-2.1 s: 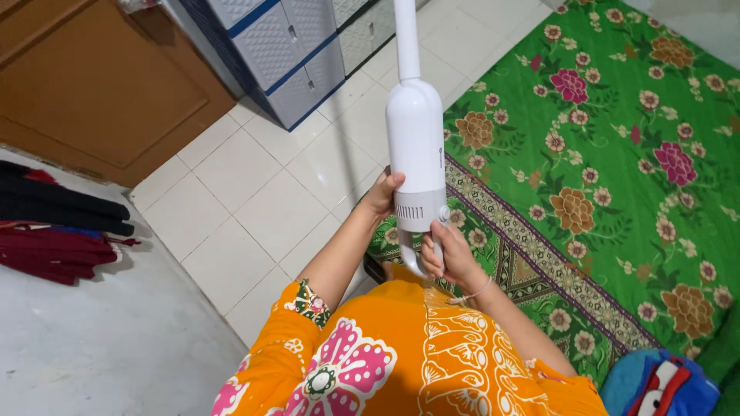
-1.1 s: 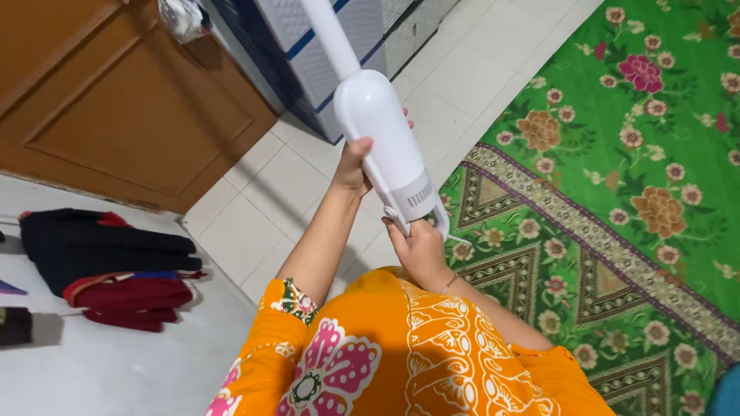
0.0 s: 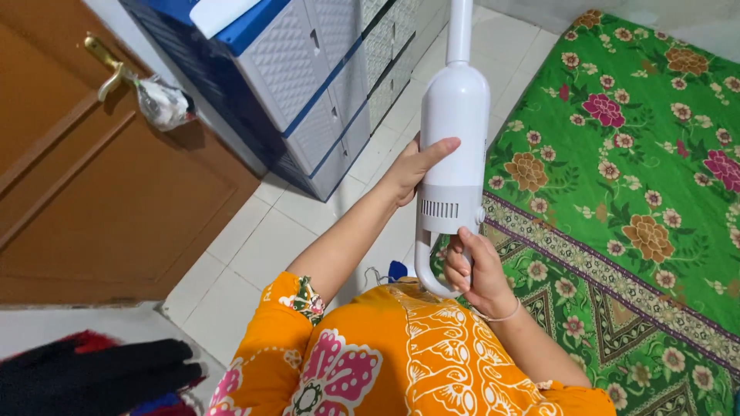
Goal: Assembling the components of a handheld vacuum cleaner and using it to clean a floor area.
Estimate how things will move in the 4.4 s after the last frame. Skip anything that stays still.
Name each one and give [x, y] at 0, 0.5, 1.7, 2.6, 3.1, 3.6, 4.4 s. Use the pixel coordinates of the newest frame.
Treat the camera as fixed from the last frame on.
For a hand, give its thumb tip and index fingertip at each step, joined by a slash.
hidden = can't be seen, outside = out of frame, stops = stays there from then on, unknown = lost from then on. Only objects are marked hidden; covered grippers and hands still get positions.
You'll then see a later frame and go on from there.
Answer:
white vacuum dust canister with long tube: [456, 121] [477, 17] outside outside outside outside outside
grey vacuum motor unit with loop handle: [447, 222] [462, 127] [452, 38] [507, 11] [505, 6] [498, 12] [494, 29]
left hand: [454, 142]/[457, 126] [480, 31]/[480, 29] outside outside outside outside outside/[538, 8]
right hand: [468, 228]/[459, 251] [481, 129]/[474, 153] [458, 42]/[446, 52] [525, 28]/[504, 44] [522, 28]/[500, 41] [516, 26]/[495, 31] [509, 41]/[490, 49]

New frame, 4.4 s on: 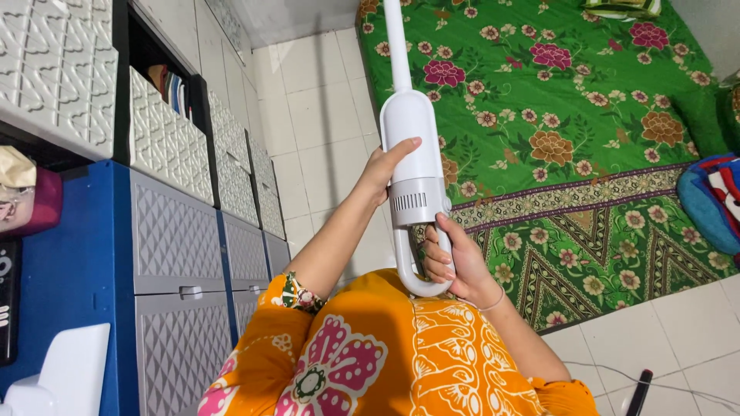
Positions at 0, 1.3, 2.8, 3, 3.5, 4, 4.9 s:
white vacuum dust canister with long tube: [409, 129] [397, 134] [369, 117] [367, 108] [356, 72] [341, 50] [335, 42]
grey vacuum motor unit with loop handle: [419, 213] [409, 226] [378, 134] [376, 125] [362, 89] [344, 68] [338, 62]
left hand: [416, 140]/[425, 144] [392, 165]/[409, 142] [380, 115]/[393, 131] [374, 117]/[381, 128] [363, 90]/[363, 103] [346, 72]/[347, 78] [337, 71]/[343, 78]
right hand: [444, 215]/[437, 239] [452, 213]/[423, 250] [383, 134]/[383, 149] [381, 122]/[381, 135] [361, 88]/[356, 96] [353, 68]/[345, 81] [342, 57]/[341, 69]

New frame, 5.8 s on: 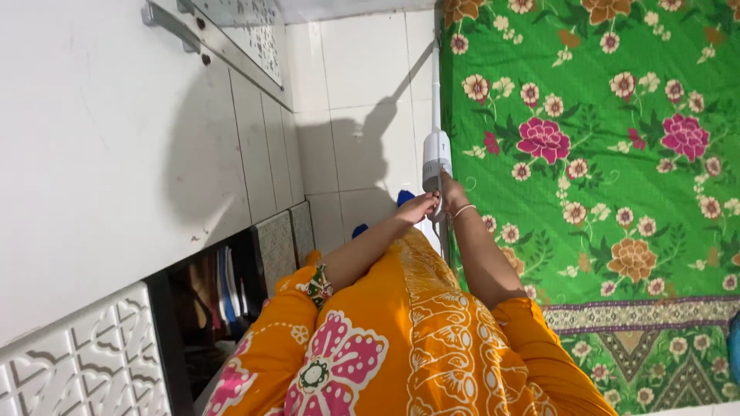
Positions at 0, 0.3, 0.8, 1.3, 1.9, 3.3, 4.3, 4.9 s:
white vacuum dust canister with long tube: [437, 146] [436, 125] [434, 110] [450, 113] [444, 104] [418, 129] [410, 147] [393, 149]
grey vacuum motor unit with loop handle: [436, 178] [437, 158] [438, 143] [448, 144] [445, 134] [424, 158] [419, 173] [403, 173]
left hand: [436, 196]/[440, 192] [445, 169]/[450, 178] [446, 153]/[452, 165] [456, 154]/[458, 169] [458, 143]/[462, 155] [436, 165]/[437, 180] [431, 187]/[435, 199] [416, 184]/[420, 196]
right hand: [442, 165]/[434, 180] [445, 145]/[437, 159] [445, 134]/[432, 150] [457, 134]/[440, 144] [455, 127]/[444, 143] [429, 152]/[426, 168] [424, 168]/[418, 182] [407, 169]/[404, 185]

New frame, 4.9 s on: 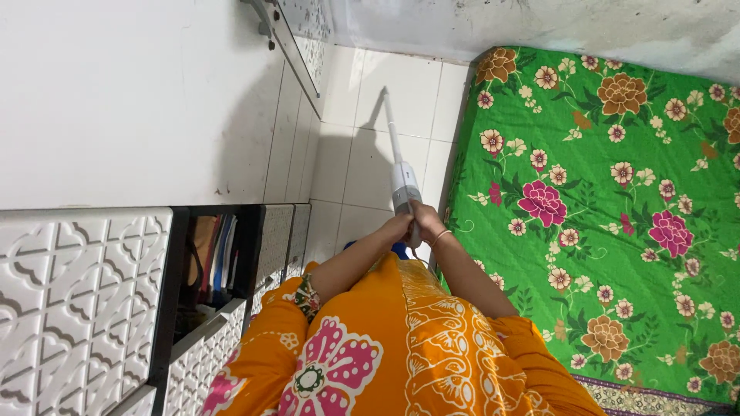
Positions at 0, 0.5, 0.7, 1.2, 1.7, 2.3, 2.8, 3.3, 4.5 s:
white vacuum dust canister with long tube: [402, 176] [394, 168] [412, 155] [454, 136] [440, 127] [449, 119] [407, 117] [422, 126] [425, 129]
grey vacuum motor unit with loop handle: [406, 200] [402, 192] [414, 179] [450, 161] [439, 153] [440, 144] [405, 143] [416, 151] [422, 155]
left hand: [415, 212]/[417, 224] [410, 206]/[416, 212] [421, 195]/[428, 199] [459, 173]/[456, 174] [447, 166]/[448, 169] [449, 150]/[453, 152] [413, 152]/[414, 153] [422, 161]/[424, 166] [433, 166]/[431, 176]
right hand: [410, 197]/[404, 211] [406, 190]/[401, 203] [420, 179]/[412, 190] [459, 161]/[449, 169] [446, 152]/[434, 160] [450, 145]/[438, 153] [413, 142]/[401, 150] [425, 151]/[414, 162] [431, 156]/[420, 165]

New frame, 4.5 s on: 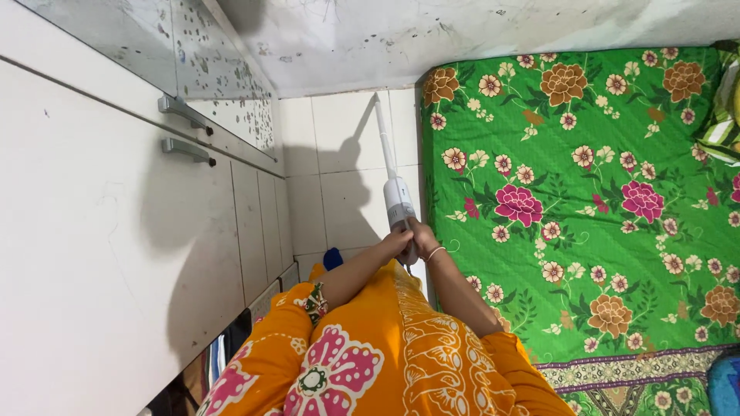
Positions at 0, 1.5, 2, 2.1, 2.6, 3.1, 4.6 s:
white vacuum dust canister with long tube: [397, 191] [382, 207] [405, 194] [396, 193] [357, 189] [344, 190] [320, 183]
grey vacuum motor unit with loop handle: [401, 217] [393, 231] [409, 221] [402, 219] [364, 213] [351, 214] [332, 205]
left hand: [415, 229]/[415, 236] [411, 240]/[411, 258] [419, 234]/[423, 233] [413, 230]/[420, 230] [369, 227]/[374, 230] [354, 230]/[361, 232] [336, 216]/[342, 214]
right hand: [409, 215]/[401, 225] [404, 229]/[396, 241] [416, 221]/[409, 229] [410, 218]/[402, 227] [367, 213]/[362, 223] [353, 215]/[349, 226] [335, 203]/[335, 214]

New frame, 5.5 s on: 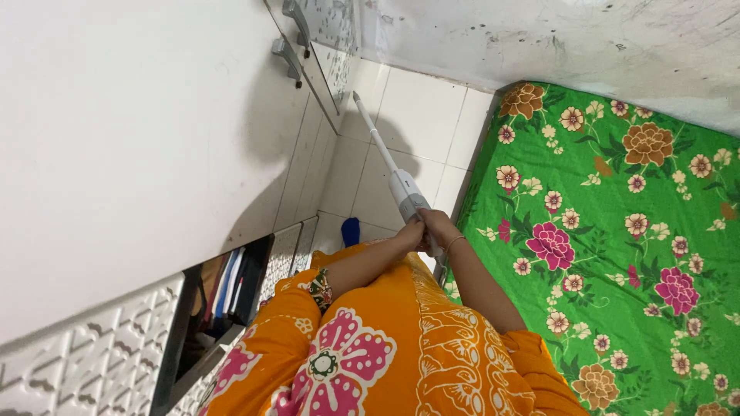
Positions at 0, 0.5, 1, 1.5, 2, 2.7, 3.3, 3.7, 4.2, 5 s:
white vacuum dust canister with long tube: [402, 185] [413, 199] [408, 188] [414, 194] [420, 194] [422, 196] [433, 217] [431, 221] [441, 225] [398, 219]
grey vacuum motor unit with loop handle: [414, 208] [429, 220] [419, 210] [426, 216] [432, 216] [433, 219] [447, 240] [447, 242] [453, 247] [404, 242]
left hand: [426, 220]/[432, 223] [445, 229]/[450, 235] [433, 223]/[437, 228] [439, 229]/[443, 237] [444, 229]/[450, 239] [441, 238]/[447, 242] [461, 262]/[467, 273] [463, 262]/[468, 269] [465, 263]/[467, 271] [409, 250]/[416, 257]
right hand: [419, 207]/[417, 223] [433, 221]/[430, 235] [423, 210]/[421, 227] [429, 218]/[431, 233] [433, 218]/[432, 232] [435, 223]/[435, 233] [451, 245]/[452, 258] [451, 246]/[453, 257] [457, 249]/[455, 263] [404, 243]/[399, 250]

